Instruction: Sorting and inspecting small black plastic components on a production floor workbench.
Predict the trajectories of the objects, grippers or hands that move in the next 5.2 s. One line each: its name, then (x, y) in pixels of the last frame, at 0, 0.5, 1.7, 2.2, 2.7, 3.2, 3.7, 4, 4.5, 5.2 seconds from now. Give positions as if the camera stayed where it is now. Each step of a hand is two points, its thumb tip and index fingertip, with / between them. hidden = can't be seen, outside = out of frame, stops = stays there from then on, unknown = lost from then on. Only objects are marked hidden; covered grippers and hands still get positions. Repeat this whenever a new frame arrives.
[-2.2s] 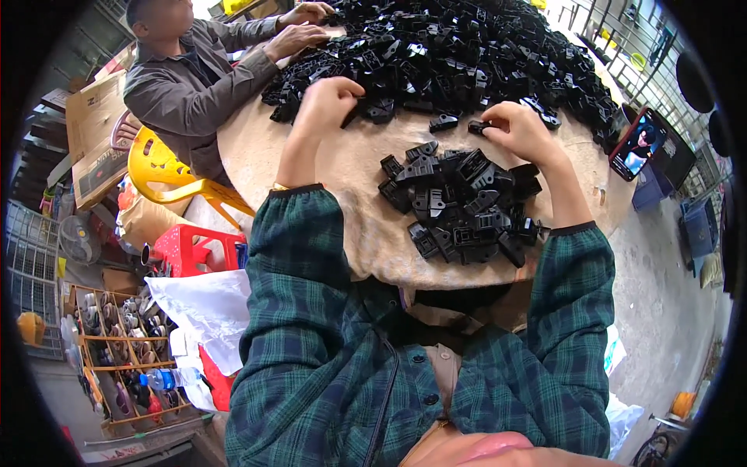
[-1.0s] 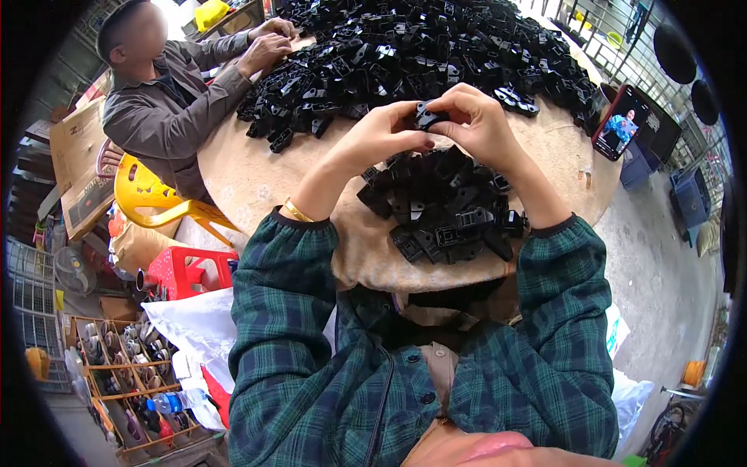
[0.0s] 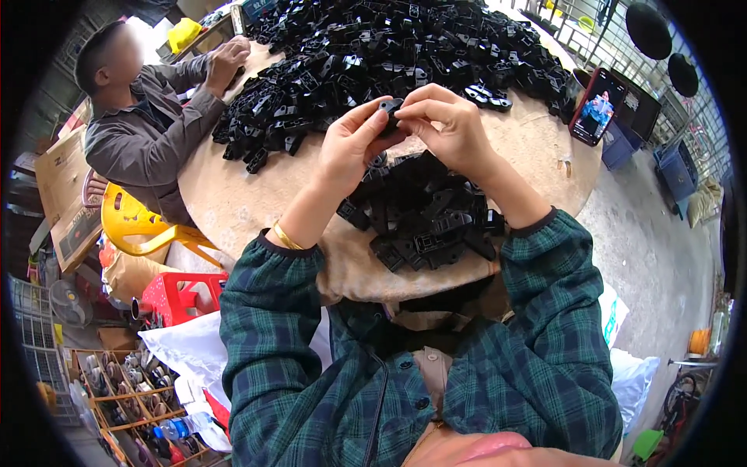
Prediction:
black plastic buckle: hidden hidden (296, 130) (344, 109) (390, 119) (393, 107) (395, 109) (392, 113) (388, 112) (380, 118)
small black plastic insert: hidden hidden (415, 122) (397, 115) (402, 111) hidden hidden hidden hidden hidden
left hand: (380, 111)/(392, 100) (395, 126)/(398, 111) (294, 139)/(288, 115) (337, 116)/(336, 98) (371, 109)/(393, 104) (384, 121)/(385, 95) (386, 123)/(385, 98) (387, 114)/(388, 101) (386, 112)/(384, 98) (381, 111)/(386, 105)
right hand: (407, 122)/(400, 116) (407, 116)/(405, 97) (423, 125)/(412, 110) (411, 112)/(401, 99) (408, 115)/(398, 100) (403, 113)/(405, 96) (404, 115)/(406, 100) (405, 123)/(404, 103) (400, 125)/(401, 104) (392, 129)/(390, 108)

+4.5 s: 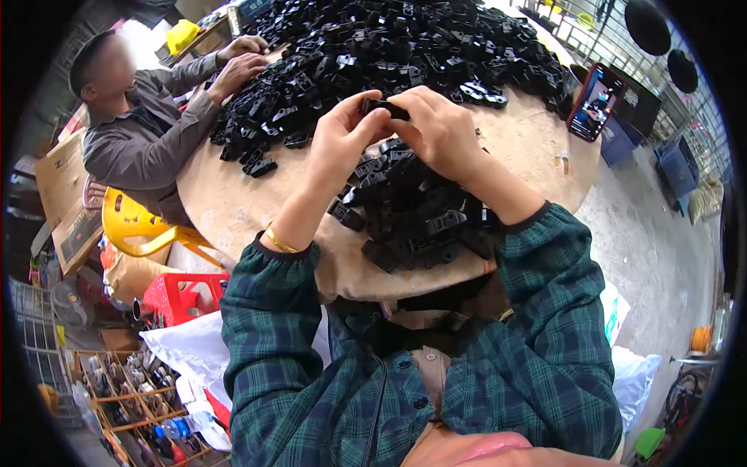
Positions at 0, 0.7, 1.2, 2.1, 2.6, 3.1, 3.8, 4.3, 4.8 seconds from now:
black plastic buckle: hidden hidden hidden (378, 109) (386, 99) (379, 109) (352, 148) (376, 146) hidden
left hand: (381, 110)/(379, 96) (376, 109)/(381, 103) (339, 158)/(337, 153) (367, 117)/(366, 97) (382, 113)/(382, 89) (380, 107)/(384, 95) (350, 160)/(360, 141) (384, 152)/(383, 131) (309, 85)/(303, 76)
right hand: (396, 123)/(396, 101) (388, 127)/(385, 106) (401, 138)/(396, 126) (396, 109)/(394, 105) (400, 108)/(396, 88) (393, 116)/(392, 97) (393, 138)/(381, 128) (410, 135)/(402, 125) (410, 125)/(410, 114)

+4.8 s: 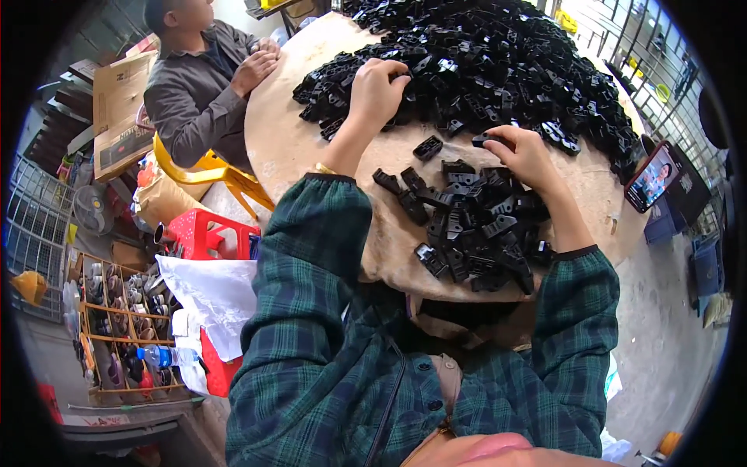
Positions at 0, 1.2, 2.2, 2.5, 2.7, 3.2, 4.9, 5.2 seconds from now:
small black plastic insert: (482, 140) hidden hidden hidden (504, 113) (494, 126) hidden hidden
black plastic buckle: hidden hidden hidden (520, 71) (472, 82) (482, 126) (481, 160) hidden
left hand: (404, 78)/(401, 68) (557, 110)/(566, 105) (545, 121)/(557, 117) (519, 76)/(527, 64) (480, 76)/(482, 67) (472, 109)/(486, 119) (489, 154)/(486, 138) (489, 157)/(489, 141)
right hand: (488, 145)/(490, 135) (482, 166)/(486, 158) (493, 156)/(495, 153) (503, 125)/(504, 122) (509, 116)/(507, 113) (497, 136)/(497, 121) (581, 130)/(587, 135) (582, 116)/(586, 113)

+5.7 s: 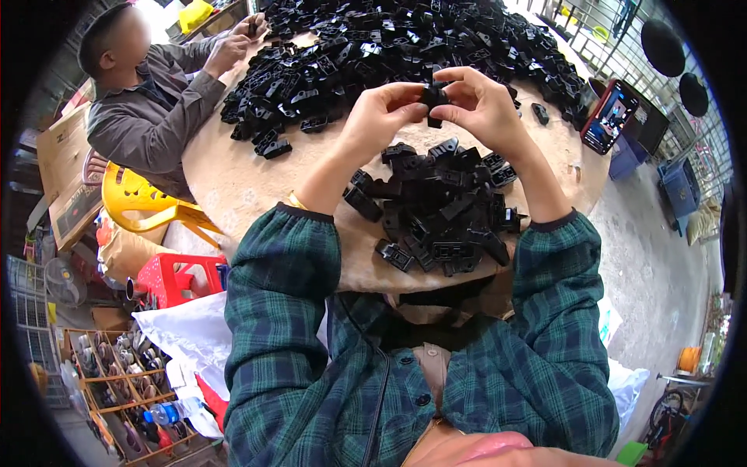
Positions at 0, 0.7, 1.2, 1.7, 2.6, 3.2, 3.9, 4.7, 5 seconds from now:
small heap of black plastic buckles: (439, 210) (439, 210) (439, 210) (439, 210) (439, 210) (464, 236) (494, 264) hidden hidden
brown bag: (449, 301) (449, 301) (449, 301) (449, 301) (449, 301) (449, 301) (449, 301) (474, 301) (467, 296)
black plastic buckle: (433, 100) (426, 99) (423, 90) (411, 88) (365, 142) hidden hidden hidden hidden
left hand: (421, 109)/(423, 88) (415, 97)/(420, 92) (416, 99)/(416, 86) (420, 90)/(428, 92) (381, 145)/(379, 138) (457, 177)/(439, 150) (523, 239)/(511, 210) (451, 333)/(459, 322) (316, 320)/(351, 322)
right hand: (437, 112)/(436, 78) (436, 102)/(427, 94) (434, 105)/(432, 66) (430, 107)/(424, 74) (461, 107)/(444, 121) (482, 190)/(474, 162) (526, 236)/(529, 214) (485, 313)/(491, 287) (468, 329)/(455, 307)

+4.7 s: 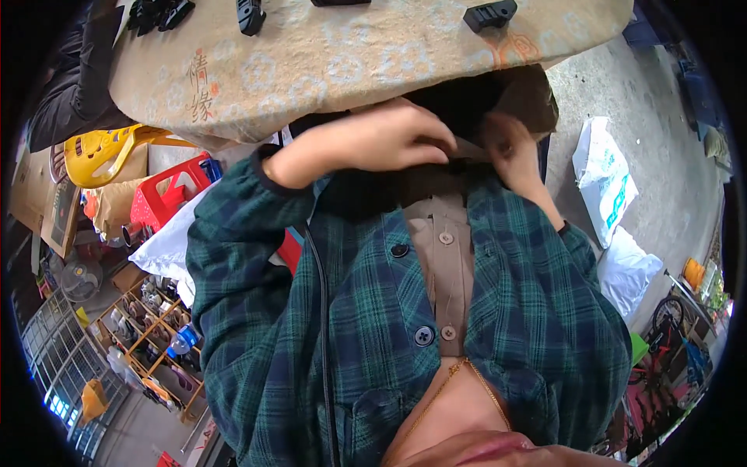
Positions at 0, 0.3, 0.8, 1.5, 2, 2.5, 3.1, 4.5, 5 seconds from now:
brown bag: (473, 123) (466, 124) (456, 125) (451, 108) (473, 127) (447, 130) (441, 122) stops
black plastic buckle: (490, 15) (490, 15) (490, 15) (490, 15) (490, 15) (490, 15) (454, 26) hidden hidden
left hand: (442, 163)/(453, 148) (222, 175)/(274, 163) (391, 146)/(395, 133) (383, 80)/(378, 61) (401, 128)/(415, 119) (222, 139)/(232, 139) (428, 41)/(428, 4) (479, 88)/(527, 48) (484, 96)/(533, 52)
right hand: (491, 142)/(494, 109) (472, 164)/(453, 137) (445, 124)/(439, 117) (456, 91)/(453, 76) (446, 167)/(440, 163) (474, 144)/(468, 127) (459, 45)/(460, 3) unknown

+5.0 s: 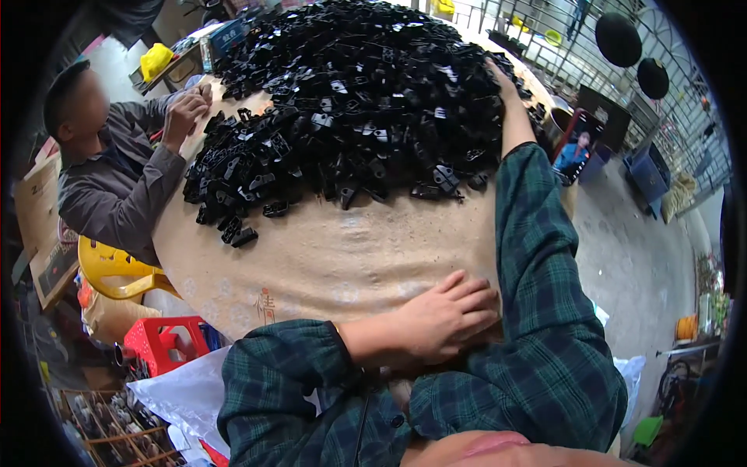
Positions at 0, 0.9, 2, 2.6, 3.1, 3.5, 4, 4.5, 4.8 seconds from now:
large pile of black plastic parts: (356, 117) (339, 131) (360, 191) (341, 184) stops
black plastic buckle: hidden hidden hidden (362, 189) (381, 191) (393, 199) (361, 189) (374, 188) (374, 187)
left hand: (456, 347)/(485, 309) (454, 268)/(454, 236) (395, 212)/(394, 195) (371, 197)/(361, 168) (386, 208)/(372, 167) (381, 205)/(383, 176) (373, 201)/(359, 187) (378, 203)/(367, 173) (372, 201)/(366, 180)
right hand: (451, 68)/(435, 69) (478, 93)/(487, 89) (462, 222)/(464, 199) (449, 184)/(443, 169) (396, 177)/(378, 163) (399, 176)/(386, 167) (387, 198)/(372, 181) (392, 196)/(384, 163) (394, 194)/(390, 154)

